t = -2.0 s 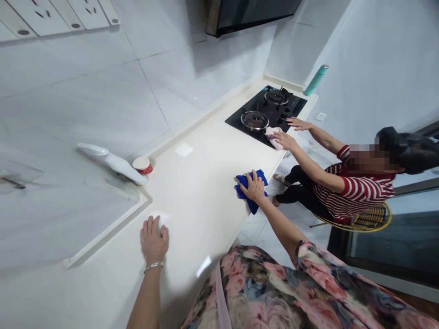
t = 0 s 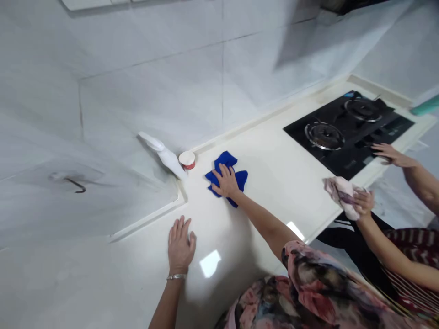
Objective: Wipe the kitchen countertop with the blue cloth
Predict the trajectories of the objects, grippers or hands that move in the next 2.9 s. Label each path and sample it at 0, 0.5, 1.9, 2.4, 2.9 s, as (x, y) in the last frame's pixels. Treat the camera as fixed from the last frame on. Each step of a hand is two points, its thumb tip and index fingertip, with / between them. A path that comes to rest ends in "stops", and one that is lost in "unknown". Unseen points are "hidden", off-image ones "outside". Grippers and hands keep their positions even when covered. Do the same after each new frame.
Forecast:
blue cloth: (227, 177) (236, 227) (190, 270) (199, 263) hidden
right hand: (212, 185)/(214, 170) (219, 248)/(217, 224) (177, 280)/(180, 252) (190, 278)/(187, 258) unknown

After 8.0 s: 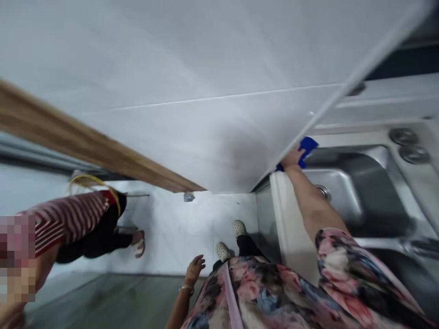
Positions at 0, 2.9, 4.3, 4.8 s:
blue cloth: (299, 154) (294, 156) (291, 201) (288, 166)
right hand: (278, 150)/(280, 145) (275, 144)/(281, 140) (284, 195)/(287, 184) (277, 161)/(281, 152)

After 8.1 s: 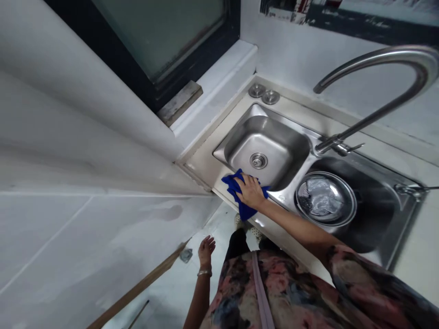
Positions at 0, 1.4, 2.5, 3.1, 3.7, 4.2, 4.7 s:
blue cloth: (245, 192) (326, 251) outside outside outside outside outside
left hand: (208, 236)/(209, 238) (320, 232)/(315, 231) outside outside outside outside outside
right hand: (236, 191)/(234, 178) (305, 255)/(312, 239) outside outside outside outside outside

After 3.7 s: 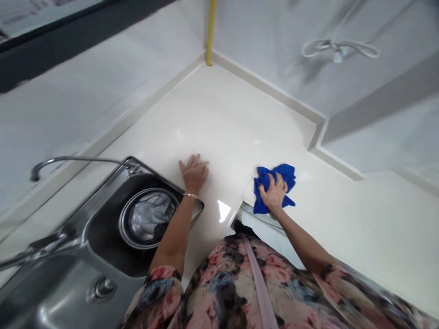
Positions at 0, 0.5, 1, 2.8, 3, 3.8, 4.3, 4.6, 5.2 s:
blue cloth: (274, 187) (268, 182) (308, 211) (351, 233) (332, 221) (387, 258) (429, 273) (438, 253) (394, 183)
left hand: (204, 167)/(207, 164) (199, 161)/(201, 156) (289, 180)/(290, 169) (346, 189)/(358, 180) unknown
right hand: (261, 184)/(267, 174) (255, 181)/(263, 169) (294, 212)/(303, 201) (340, 224)/(356, 224) (311, 215)/(329, 211) (382, 248)/(394, 250) (429, 257)/outside (435, 237)/outside (388, 170)/(396, 171)

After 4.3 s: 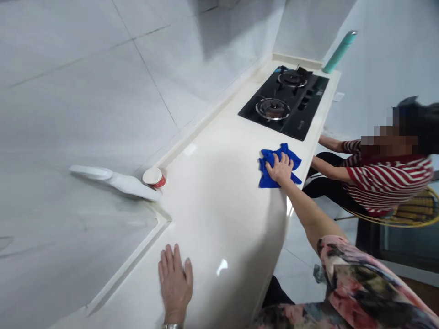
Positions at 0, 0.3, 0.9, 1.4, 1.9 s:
blue cloth: (279, 166) (263, 147) (200, 157) (196, 213) (222, 282)
right hand: (267, 162)/(274, 154) (250, 144)/(259, 137) (185, 163)/(188, 151) (187, 228)/(179, 212) (210, 305)/(201, 276)

